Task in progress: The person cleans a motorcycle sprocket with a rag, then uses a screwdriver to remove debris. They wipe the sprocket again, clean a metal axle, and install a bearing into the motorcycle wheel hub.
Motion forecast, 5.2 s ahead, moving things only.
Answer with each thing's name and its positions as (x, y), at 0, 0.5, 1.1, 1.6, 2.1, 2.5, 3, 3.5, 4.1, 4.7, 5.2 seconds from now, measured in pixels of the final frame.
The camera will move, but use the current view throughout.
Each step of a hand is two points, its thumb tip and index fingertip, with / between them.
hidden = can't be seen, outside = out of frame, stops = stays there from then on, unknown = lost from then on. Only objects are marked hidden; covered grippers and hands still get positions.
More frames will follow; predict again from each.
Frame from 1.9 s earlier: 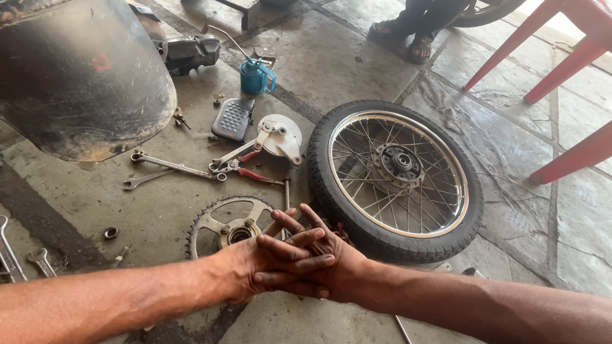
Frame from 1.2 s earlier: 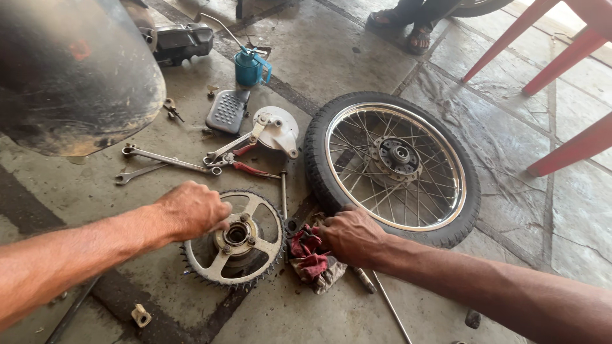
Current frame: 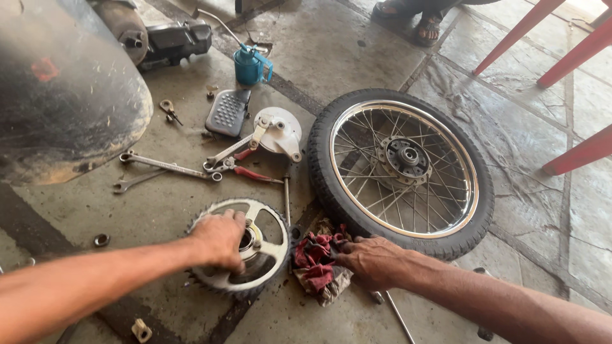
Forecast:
toothed metal sprocket with hub: (241, 244) (258, 244) (244, 263) (245, 264) (245, 260) (246, 256) (240, 272) (234, 274) (261, 286) (231, 283) (208, 230)
dirty red and beige rag: (320, 262) (322, 266) (325, 267) (321, 256) (321, 256) (329, 264) (300, 218) (294, 238) (314, 249) (341, 207) (334, 215)
left hand: (238, 273)/(231, 220) (249, 207)/(282, 241) (247, 225)/(278, 261) (252, 236)/(279, 253) (249, 219)/(278, 250) (249, 218)/(279, 243) (252, 209)/(284, 248) (250, 205)/(289, 230) (259, 205)/(293, 231) (242, 207)/(269, 245) (242, 233)/(210, 217)
right hand: (347, 275)/(324, 260) (338, 273)/(331, 249) (340, 272)/(326, 248) (308, 277)/(277, 240) (325, 254)/(298, 269) (331, 258)/(329, 250) (287, 257)/(276, 236) (285, 237)/(292, 249) (310, 241)/(308, 242) (364, 172)/(358, 173) (357, 197)/(353, 190)

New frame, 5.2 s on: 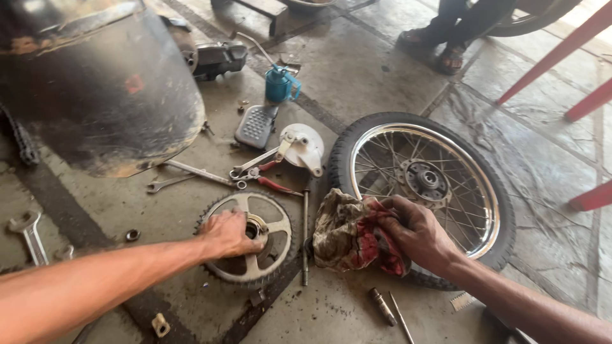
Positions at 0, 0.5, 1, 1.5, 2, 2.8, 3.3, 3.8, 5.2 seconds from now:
toothed metal sprocket with hub: (248, 236) (231, 255) (231, 255) (231, 255) (231, 255) (231, 255) (231, 255) (241, 244) (242, 241)
dirty red and beige rag: (356, 233) (345, 239) (339, 246) (343, 250) (334, 207) (321, 324) (325, 341) (276, 333) (276, 333)
small flat metal scraper blade: (462, 301) (462, 301) (462, 301) (462, 301) (462, 301) (419, 297) (404, 295) (286, 191) (295, 205)
left hand: (263, 246)/(234, 228) (228, 220)/(226, 210) (206, 220)/(208, 216) (208, 218)/(211, 215) (330, 161)/(339, 150) (350, 311)/(333, 319) outside/(349, 332) (237, 253)/(266, 222) (238, 261)/(265, 221)
right hand: (378, 218)/(374, 212) (369, 234)/(366, 202) (377, 239)/(360, 202) (376, 235)/(362, 204) (338, 186)/(336, 153) (478, 319)/(499, 325) (408, 305)/(410, 310) (295, 198)/(282, 176) (303, 208)/(294, 189)

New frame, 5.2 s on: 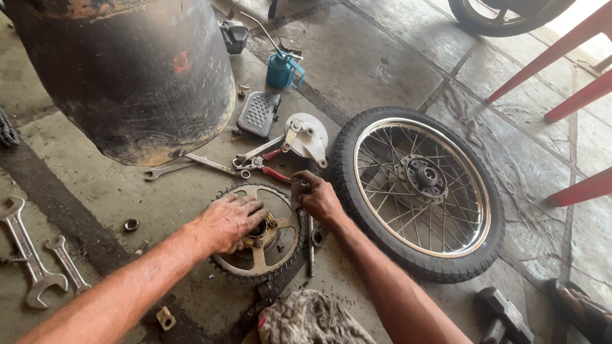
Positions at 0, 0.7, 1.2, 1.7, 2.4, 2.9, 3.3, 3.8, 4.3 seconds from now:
toothed metal sprocket with hub: (256, 230) (241, 223) (239, 223) (237, 225) (236, 222) (225, 223) (230, 221) (224, 228) (229, 225)
small flat metal scraper blade: (297, 194) (292, 222) (279, 181) (282, 229) (287, 216) (284, 195) (283, 206) (287, 207) (279, 226)
left hand: (237, 249)/(266, 209) (234, 240)/(247, 195) (235, 247)/(241, 197) (242, 242)/(237, 195) (215, 226)/(254, 200) (234, 248)/(238, 184) (237, 242)/(221, 206) (245, 233)/(213, 212) (218, 248)/(242, 200)
right hand: (304, 196)/(295, 178) (300, 228)/(294, 202) (286, 186)/(274, 167) (286, 233)/(287, 205) (292, 218)/(291, 192) (291, 197)/(292, 173) (290, 205)/(284, 184) (291, 210)/(292, 188) (284, 228)/(279, 203)

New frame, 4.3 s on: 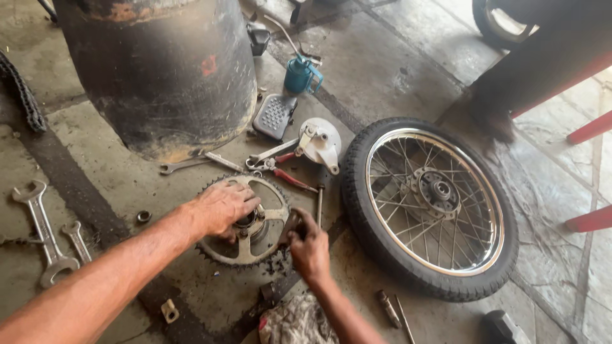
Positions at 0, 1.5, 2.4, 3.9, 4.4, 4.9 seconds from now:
toothed metal sprocket with hub: (244, 221) (239, 222) (247, 217) (240, 220) (243, 221) (231, 228)
small flat metal scraper blade: (291, 227) (303, 208) (299, 217) (286, 237) (300, 253) (325, 228)
left hand: (229, 243)/(256, 198) (255, 229)/(235, 193) (232, 237)/(254, 190) (255, 243)/(229, 200) (264, 243)/(239, 195) (258, 211)/(257, 224)
right hand: (295, 230)/(292, 204) (305, 209)/(311, 188) (301, 222)/(300, 201) (286, 236)/(288, 220) (302, 253)/(309, 256) (317, 232)/(315, 231)

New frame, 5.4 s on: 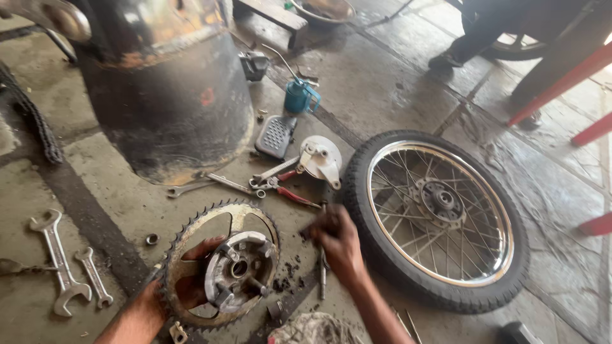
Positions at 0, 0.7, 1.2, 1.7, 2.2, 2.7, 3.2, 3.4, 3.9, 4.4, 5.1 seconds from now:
toothed metal sprocket with hub: (224, 265) (246, 272) (239, 269) (245, 261) (248, 254) (247, 253) (245, 242) (247, 241) (249, 237) (245, 228) (248, 218)
small flat metal scraper blade: (314, 227) (279, 200) (290, 202) (302, 217) (313, 223) (310, 241) (308, 243) (309, 241) (313, 224) (306, 248) (307, 234)
left hand: (219, 237)/(244, 252) (226, 248)/(257, 248) (229, 238)/(251, 247) (239, 229)/(261, 239) (230, 220)/(259, 227) (234, 219)/(267, 229) (229, 211)/(265, 219) (231, 209)/(268, 218) (229, 211)/(272, 219) (227, 206)/(268, 202) (229, 201)/(264, 190)
right hand: (316, 232)/(318, 212) (286, 201)/(284, 199) (300, 202)/(290, 199) (305, 222)/(305, 220) (319, 224)/(315, 223) (315, 243)/(312, 240) (311, 241)/(311, 239) (313, 243)/(312, 240) (314, 230)/(313, 232) (302, 255)/(301, 258) (308, 233)/(318, 220)

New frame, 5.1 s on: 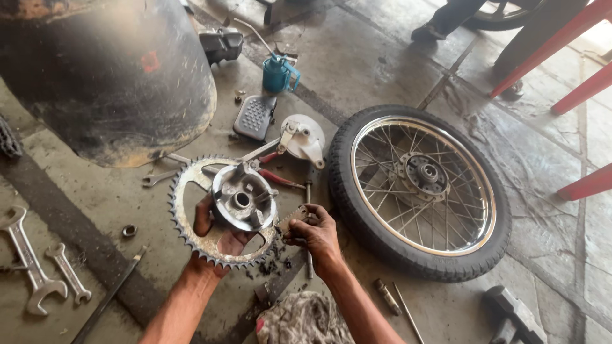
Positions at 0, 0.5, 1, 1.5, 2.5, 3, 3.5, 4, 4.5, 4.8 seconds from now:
toothed metal sprocket with hub: (227, 210) (226, 215) (231, 217) (228, 225) (223, 220) (215, 215) (225, 213) (254, 268) (265, 275) (269, 277)
small flat metal scraper blade: (292, 222) (269, 255) (297, 234) (314, 220) (273, 252) (266, 252) (265, 256) (321, 202) (292, 209) (282, 212)
left hand: (204, 195)/(242, 180) (211, 198)/(238, 184) (218, 202)/(238, 192) (212, 198)/(232, 188) (204, 202)/(219, 188) (211, 204)/(220, 189) (234, 214)/(226, 196) (262, 242)/(281, 247) (265, 245)/(283, 258) (268, 244)/(286, 256)
right hand: (293, 221)/(302, 207) (274, 254)/(283, 234) (304, 238)/(307, 230) (306, 227)/(311, 222) (279, 249)/(277, 251) (267, 255)/(267, 258) (262, 253)/(263, 256) (320, 205)/(317, 204) (296, 208)/(298, 206) (288, 209)/(289, 205)

